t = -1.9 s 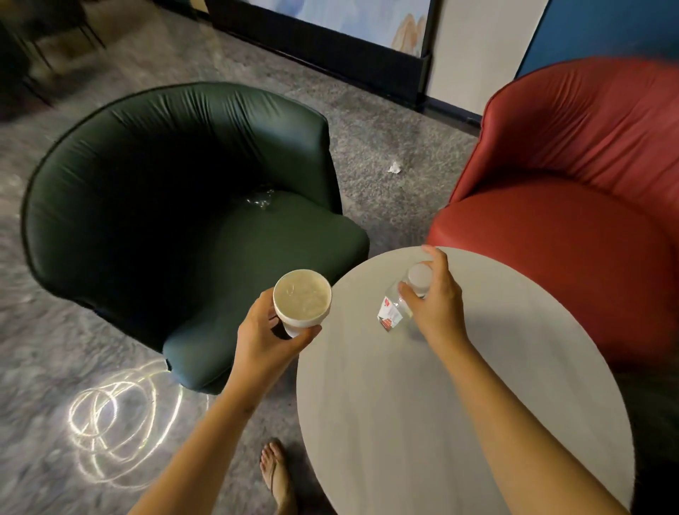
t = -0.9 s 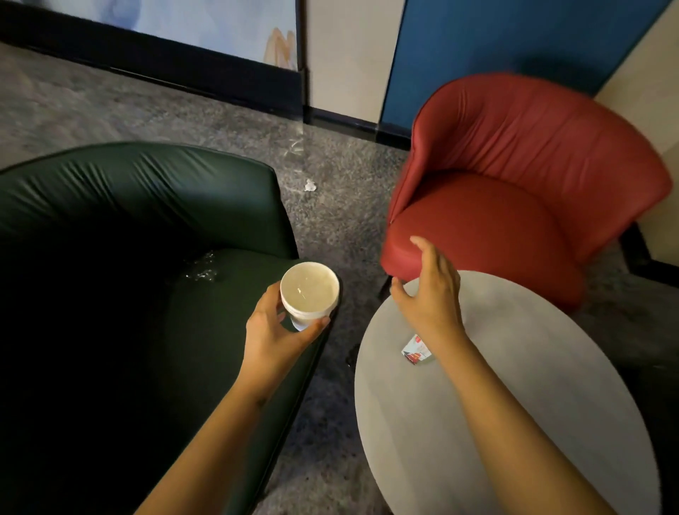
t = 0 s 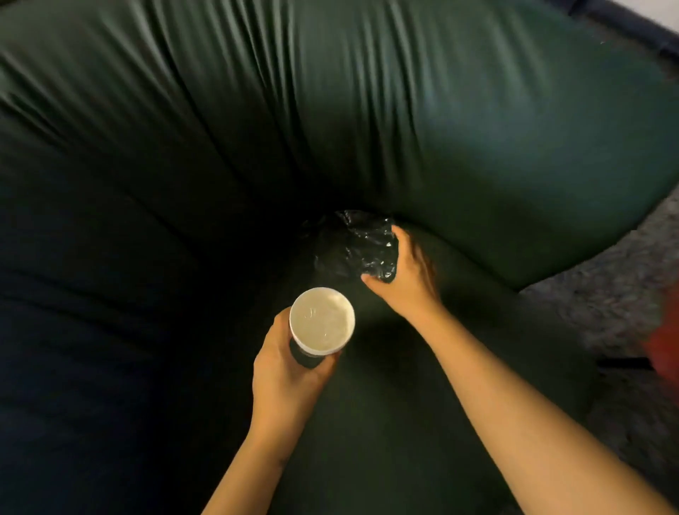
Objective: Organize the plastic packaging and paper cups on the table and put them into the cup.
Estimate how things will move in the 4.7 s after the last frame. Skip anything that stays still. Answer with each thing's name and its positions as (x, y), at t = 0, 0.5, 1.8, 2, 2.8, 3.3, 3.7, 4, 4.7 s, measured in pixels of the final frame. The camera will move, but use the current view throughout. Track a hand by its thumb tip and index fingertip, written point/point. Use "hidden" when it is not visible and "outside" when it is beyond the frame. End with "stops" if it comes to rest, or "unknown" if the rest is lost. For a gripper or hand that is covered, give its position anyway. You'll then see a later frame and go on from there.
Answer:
stack of white paper cups: (321, 322) (290, 319) hidden hidden hidden hidden outside outside outside
clear plastic wrapper: (359, 244) (330, 244) hidden hidden hidden hidden outside outside outside
left hand: (344, 352)/(312, 304) (310, 344)/(277, 307) unknown
right hand: (362, 272)/(395, 223) (333, 263)/(342, 237) unknown

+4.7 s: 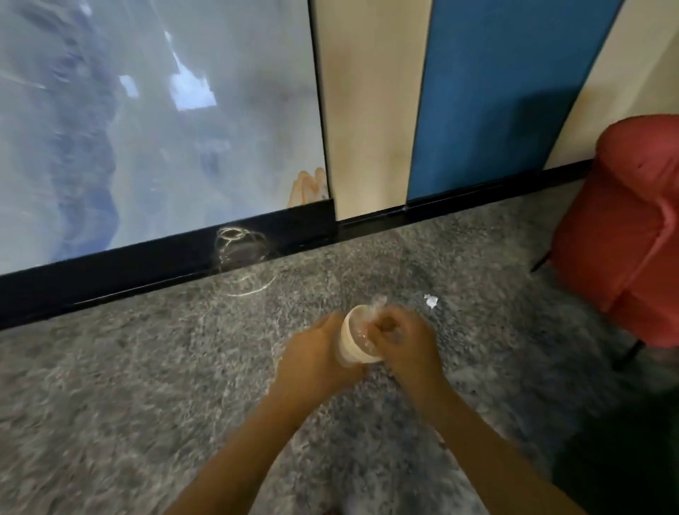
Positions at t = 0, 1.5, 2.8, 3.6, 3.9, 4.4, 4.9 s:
stack of white paper cups: (359, 336) (449, 167) (451, 219) (446, 224) (440, 228) (427, 258) (417, 273)
clear plastic wrapper: (371, 320) (453, 164) (463, 218) hidden hidden (427, 259) (417, 274)
left hand: (371, 359)/(356, 316) (441, 178)/(455, 162) (442, 227)/(457, 214) (436, 230)/(447, 219) (430, 233)/(438, 226) (421, 264)/(426, 257) (410, 277)/(414, 272)
right hand: (365, 321)/(370, 320) (458, 167)/(461, 159) (453, 219)/(452, 219) (444, 217)/(440, 223) (439, 219)/(437, 223) (436, 268)/(440, 266) (435, 291)/(432, 289)

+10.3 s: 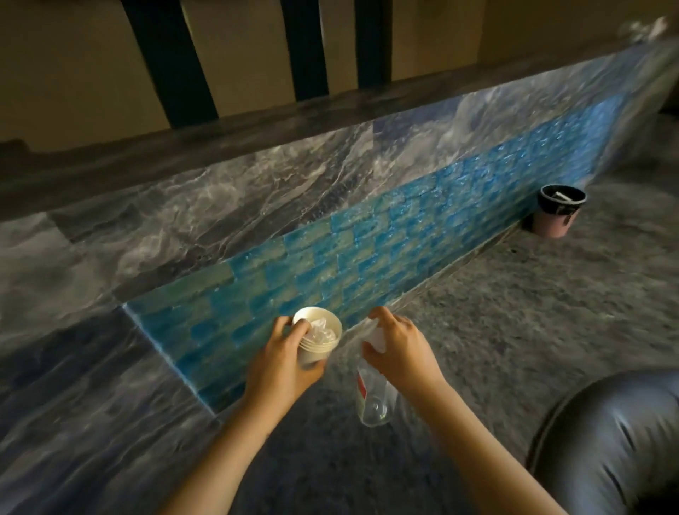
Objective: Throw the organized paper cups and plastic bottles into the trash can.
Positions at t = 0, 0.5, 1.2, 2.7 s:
stack of white paper cups: (316, 334) (423, 190) (553, 119) (567, 185)
clear plastic bottle with red label: (375, 382) (457, 251) (574, 164) (575, 202)
crumpled white tissue: (319, 331) (426, 188) (556, 118) (568, 185)
left hand: (323, 363)/(308, 332) (426, 202)/(419, 188) (553, 125)/(551, 117) (572, 185)/(564, 185)
right hand: (362, 339)/(369, 307) (449, 200)/(457, 188) (578, 116)/(586, 109) (582, 175)/(581, 175)

